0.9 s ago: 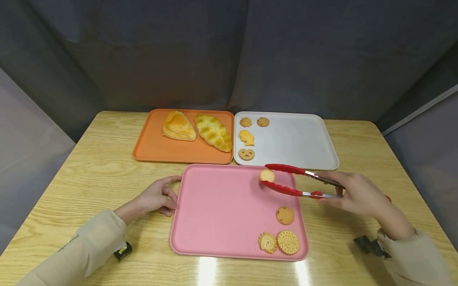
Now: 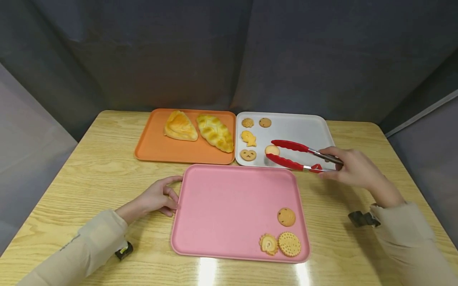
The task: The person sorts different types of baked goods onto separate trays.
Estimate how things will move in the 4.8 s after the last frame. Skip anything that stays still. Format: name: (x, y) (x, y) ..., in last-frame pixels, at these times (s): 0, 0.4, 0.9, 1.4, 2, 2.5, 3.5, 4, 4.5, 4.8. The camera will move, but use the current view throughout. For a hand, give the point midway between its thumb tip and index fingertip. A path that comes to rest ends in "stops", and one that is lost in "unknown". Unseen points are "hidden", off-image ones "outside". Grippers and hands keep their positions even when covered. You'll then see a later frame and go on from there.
red-tipped metal tongs: (318, 160) (314, 153) (312, 151) (307, 151) (320, 171) (332, 191) (344, 217) (342, 217) (340, 203) (337, 195)
brown chocolate chip cookie: (286, 217) (286, 217) (286, 217) (286, 217) (286, 217) (286, 217) (286, 217) (286, 214) (284, 198) (282, 188)
right hand: (322, 164) (319, 156) (317, 154) (311, 154) (325, 175) (339, 194) (350, 218) (347, 218) (345, 207) (343, 199)

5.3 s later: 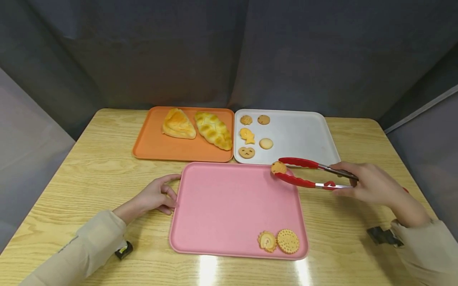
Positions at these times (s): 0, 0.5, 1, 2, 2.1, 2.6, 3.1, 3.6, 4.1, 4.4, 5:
red-tipped metal tongs: (329, 176) (323, 163) (316, 150) (303, 137) (302, 137) (307, 140) (314, 152) (321, 168) (332, 188) (336, 197) (341, 220)
brown chocolate chip cookie: (278, 168) (275, 155) (271, 140) (264, 128) stops
right hand: (335, 181) (328, 167) (322, 154) (308, 140) (307, 139) (313, 143) (320, 155) (327, 172) (339, 191) (342, 200) (347, 221)

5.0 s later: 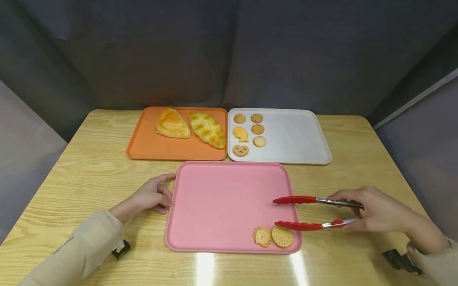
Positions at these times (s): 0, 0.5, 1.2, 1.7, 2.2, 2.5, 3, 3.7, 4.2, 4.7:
red-tipped metal tongs: (332, 214) (333, 218) (333, 223) (330, 218) (329, 203) (326, 193) (322, 176) (312, 159) (304, 157) (311, 165)
large round dotted cracker: (282, 236) (281, 232) (278, 225) (276, 218) (275, 198) (275, 186) (273, 167) (269, 151) (262, 153) (260, 153)
right hand: (337, 214) (337, 219) (336, 224) (336, 219) (334, 206) (332, 195) (326, 179) (317, 162) (310, 160) (317, 168)

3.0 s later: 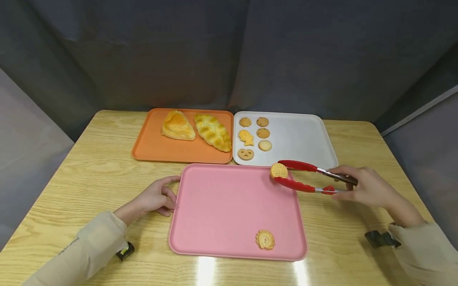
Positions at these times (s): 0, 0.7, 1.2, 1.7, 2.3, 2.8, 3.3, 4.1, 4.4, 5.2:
red-tipped metal tongs: (328, 182) (318, 164) (310, 162) (318, 170) (327, 190) (329, 208) (322, 226) (315, 216) (312, 218) (318, 203)
large round dotted cracker: (279, 172) (275, 155) (267, 157) stops
scalloped lion-face cookie: (266, 240) (266, 240) (266, 240) (266, 240) (266, 240) (266, 240) (266, 240) (261, 218) (261, 219) (265, 199)
right hand: (333, 185) (324, 167) (316, 165) (323, 173) (333, 193) (334, 210) (328, 226) (320, 217) (318, 219) (324, 205)

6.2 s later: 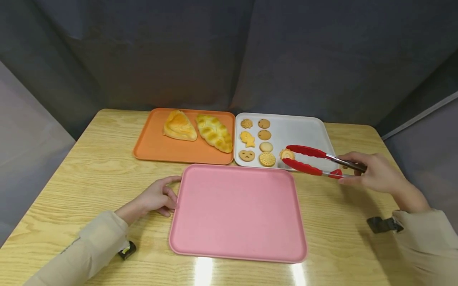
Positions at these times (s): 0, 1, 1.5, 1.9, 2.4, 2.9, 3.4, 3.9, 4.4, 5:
red-tipped metal tongs: (336, 165) (321, 143) (312, 137) (308, 137) (320, 143) (334, 163) (348, 185) (359, 207) (361, 220) (350, 224)
scalloped lion-face cookie: (288, 156) (285, 129) (282, 122) (281, 122) stops
right hand: (341, 170) (327, 147) (319, 141) (315, 141) (327, 146) (340, 167) (352, 190) (361, 211) (365, 221) (355, 227)

